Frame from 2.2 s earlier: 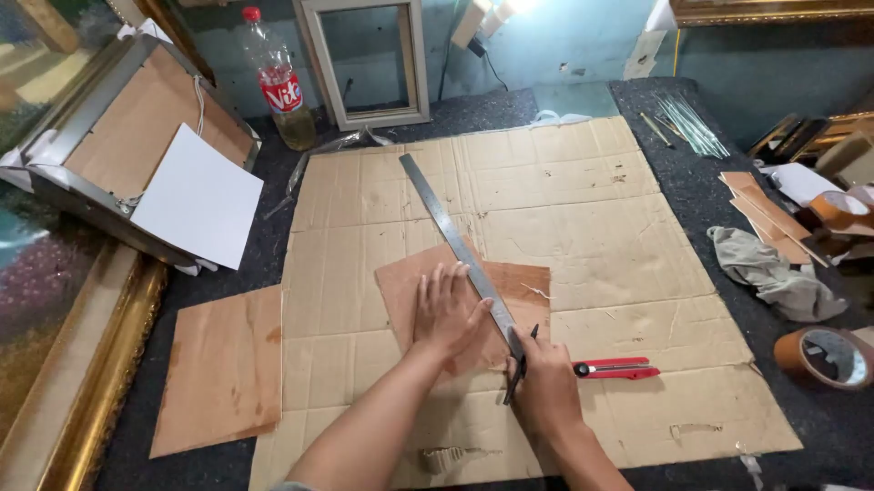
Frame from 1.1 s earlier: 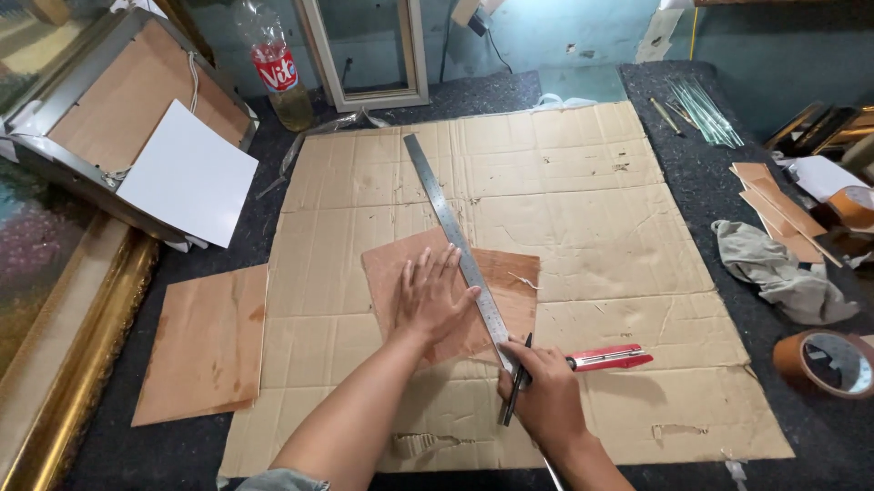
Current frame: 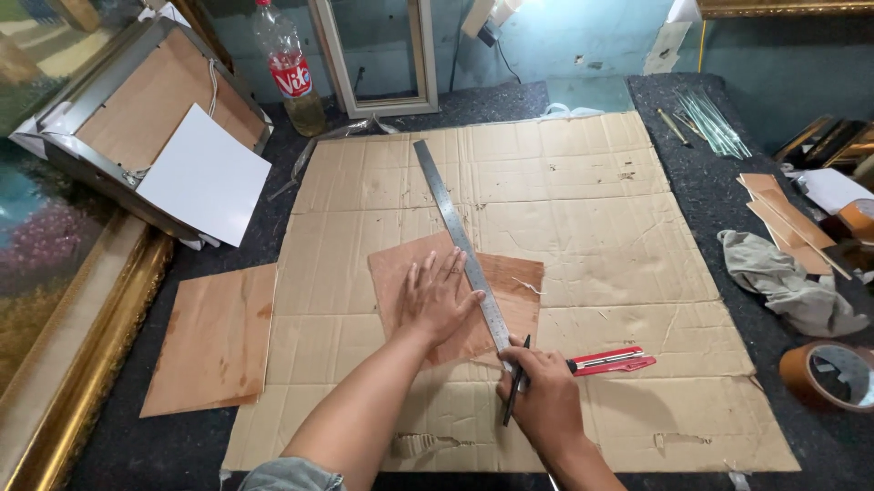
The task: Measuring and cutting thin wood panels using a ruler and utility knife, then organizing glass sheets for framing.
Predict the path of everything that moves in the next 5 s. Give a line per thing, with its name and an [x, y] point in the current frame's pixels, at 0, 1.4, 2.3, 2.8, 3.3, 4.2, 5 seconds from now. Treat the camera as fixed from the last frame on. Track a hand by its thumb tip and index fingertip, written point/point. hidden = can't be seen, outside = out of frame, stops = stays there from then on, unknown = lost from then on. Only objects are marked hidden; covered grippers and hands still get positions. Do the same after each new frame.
long steel ruler: [494, 321] [502, 337] [495, 320] [491, 305] [492, 306] [498, 322] [499, 327]
black pen: [516, 381] [596, 316] [547, 282] stops
red utility knife: [608, 361] [608, 361] [502, 248] [472, 228] [467, 228] [499, 304] [522, 361]
left hand: [483, 291]/[464, 254] [488, 306]/[462, 257] [491, 311]/[463, 258] [489, 312]/[467, 256] [472, 297]/[468, 254] [486, 311]/[470, 263] [493, 322]/[467, 265]
right hand: [509, 375]/[502, 356] [618, 326]/[602, 282] [497, 263]/[502, 271] [479, 241]/[483, 248] [478, 239]/[483, 249] [511, 314]/[513, 323] [548, 381]/[548, 380]

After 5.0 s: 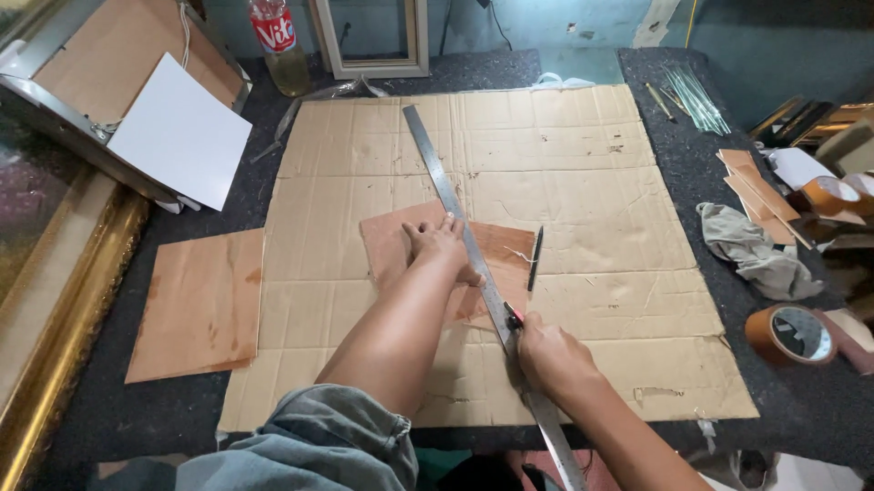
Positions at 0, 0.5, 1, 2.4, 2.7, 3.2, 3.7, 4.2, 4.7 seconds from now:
long steel ruler: [488, 289] [485, 280] [480, 268] [487, 291] [486, 290] [492, 280] [525, 206] [493, 291] [479, 285]
red utility knife: [513, 318] [495, 216] [461, 198] [511, 306] [526, 307] [530, 308] [552, 211] [503, 290] [500, 315]
wood panel with dark corner patch: [410, 262] [406, 252] [404, 248] [407, 261] [414, 267] [418, 273] [411, 237] [424, 278] [420, 281]
left hand: [482, 284]/[457, 229] [482, 273]/[456, 223] [464, 256]/[457, 216] [481, 281]/[456, 228] [471, 275]/[441, 215] [404, 222]/[387, 216] [421, 239]/[434, 228] [461, 331]/[463, 323] [469, 269]/[445, 230]
right hand: [535, 338]/[534, 338] [496, 226]/[494, 240] [465, 204]/[470, 211] [520, 319]/[520, 323] [497, 337]/[527, 322] [511, 323]/[515, 324] [529, 227]/[537, 225] [490, 315]/[502, 283] [491, 335]/[494, 306]

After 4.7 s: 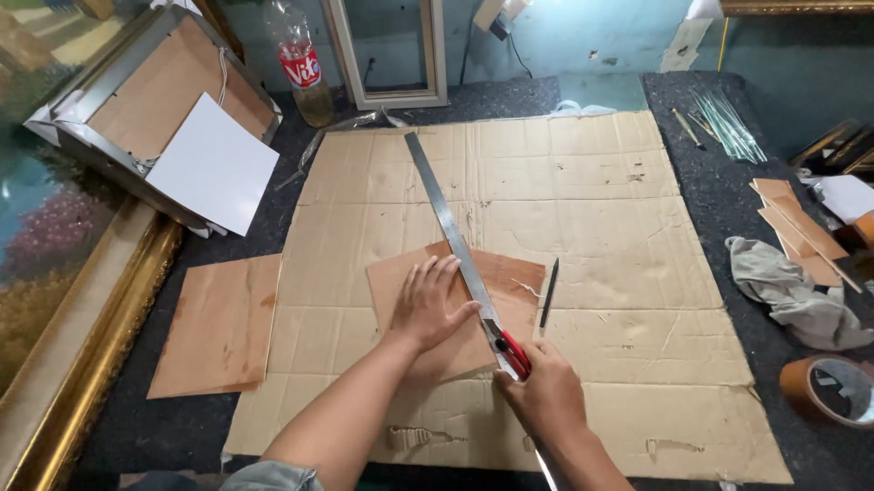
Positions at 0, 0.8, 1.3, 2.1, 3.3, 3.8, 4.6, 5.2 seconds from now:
long steel ruler: [489, 321] [492, 325] [493, 326] [493, 325] [494, 317] [497, 319] [501, 326] [503, 332]
red utility knife: [511, 352] [523, 364] [534, 357] [534, 342] [476, 250] [477, 254] [505, 325] [523, 380]
left hand: [479, 304]/[458, 262] [482, 311]/[461, 263] [483, 312]/[462, 262] [486, 309]/[462, 260] [482, 321]/[461, 264] stops
right hand: [498, 374]/[504, 343] [502, 386]/[516, 372] [503, 387]/[524, 373] [518, 350]/[523, 355] [477, 260]/[487, 272] [481, 263]/[491, 271] [511, 334]/[523, 346] [528, 396]/[546, 404]

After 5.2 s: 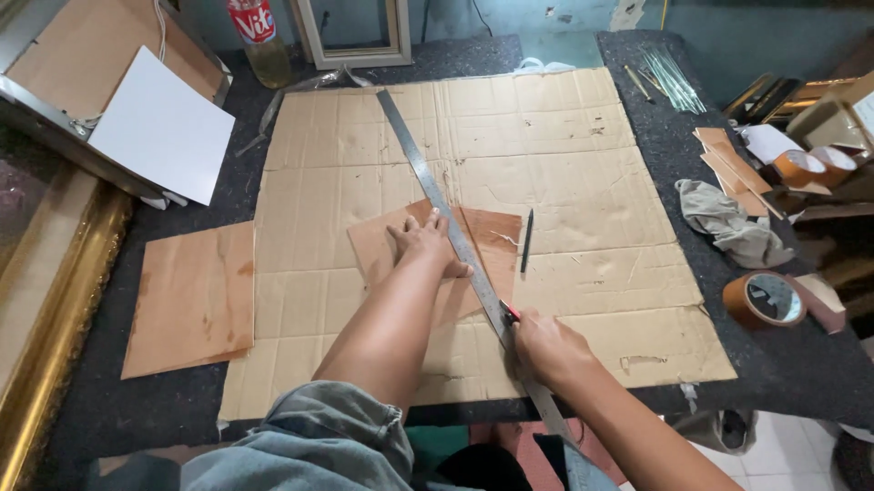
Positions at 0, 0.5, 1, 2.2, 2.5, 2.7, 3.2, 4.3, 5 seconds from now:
long steel ruler: [481, 284] [481, 289] [501, 290] [500, 362] stops
red utility knife: [511, 315] [523, 329] [554, 312] [591, 284] [604, 289] stops
wood panel with dark corner patch: [415, 267] [414, 268] [419, 265] [419, 265] [424, 265] [431, 260] [372, 256] [237, 249] [342, 209]
stack of thin wood panels: [193, 297] [193, 297] [193, 297] [193, 297] [193, 297] [193, 297] [193, 297] [204, 179] [315, 129]
thin wood strip: [471, 243] [471, 243] [471, 243] [471, 243] [471, 243] [491, 247] [485, 232] stops
left hand: [472, 271]/[443, 224] [474, 272]/[438, 220] [473, 281]/[488, 230] [466, 340]/[428, 324] [406, 303]/[363, 308] [409, 300]/[393, 296] [312, 290]/[322, 293] [136, 268]/[134, 232] [274, 220]/[269, 211]
right hand: [516, 329]/[531, 337] [494, 356]/[529, 352] [552, 350]/[558, 347] [586, 300]/[609, 276] [522, 297]/[530, 299] [519, 293]/[529, 300] [463, 245]/[452, 259] [275, 260]/[282, 235] [359, 219]/[373, 204]

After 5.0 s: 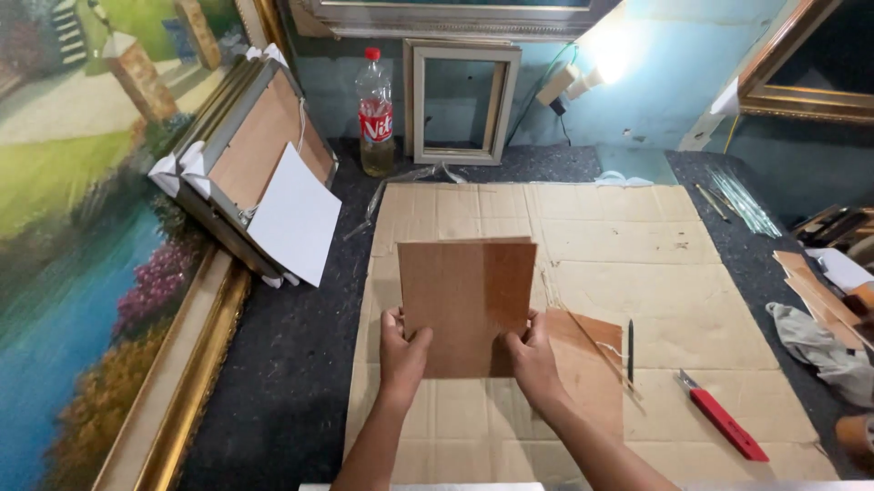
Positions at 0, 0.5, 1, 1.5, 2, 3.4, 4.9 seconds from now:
wood panel with dark corner patch: [466, 310] [470, 233] [477, 237] [473, 229] stops
stack of glass sheets: [635, 165] [635, 165] [635, 165] [635, 165] [635, 165] [637, 161] [703, 126]
left hand: [427, 326]/[415, 314] [443, 237]/[426, 230] [453, 235]/[438, 219] [446, 234]/[427, 225] [557, 281]/[554, 273] [627, 165]/[591, 166] [674, 108]/[673, 104]
right hand: [506, 332]/[512, 314] [515, 236]/[515, 221] [516, 234]/[523, 220] [598, 251]/[588, 247] [721, 342]/[700, 334] [669, 166]/[676, 161] [736, 110]/[730, 109]

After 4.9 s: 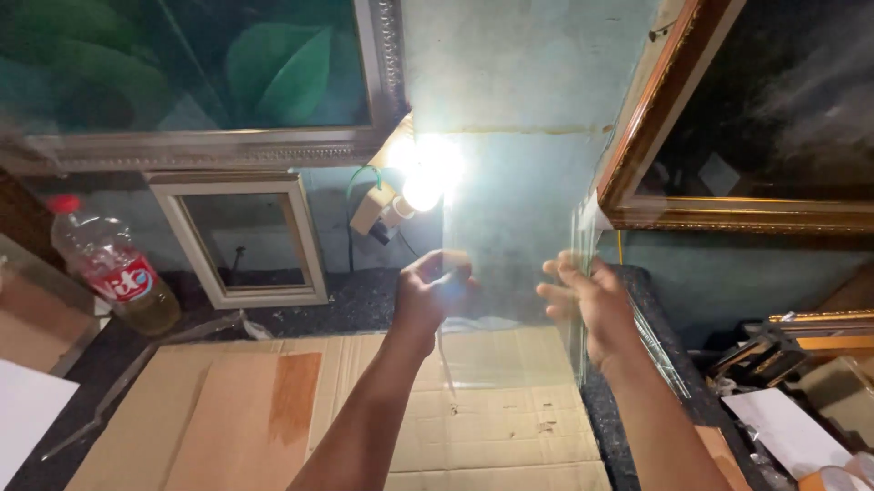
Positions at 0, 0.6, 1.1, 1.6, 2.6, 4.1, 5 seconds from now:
stack of glass sheets: [512, 293] [428, 417] [437, 407] stops
left hand: [468, 270]/[470, 262] [399, 380]/[386, 375] [381, 353]/[341, 336] outside outside outside outside
right hand: [560, 265]/[563, 256] [446, 380]/[455, 369] [502, 346]/[534, 333] outside outside outside outside

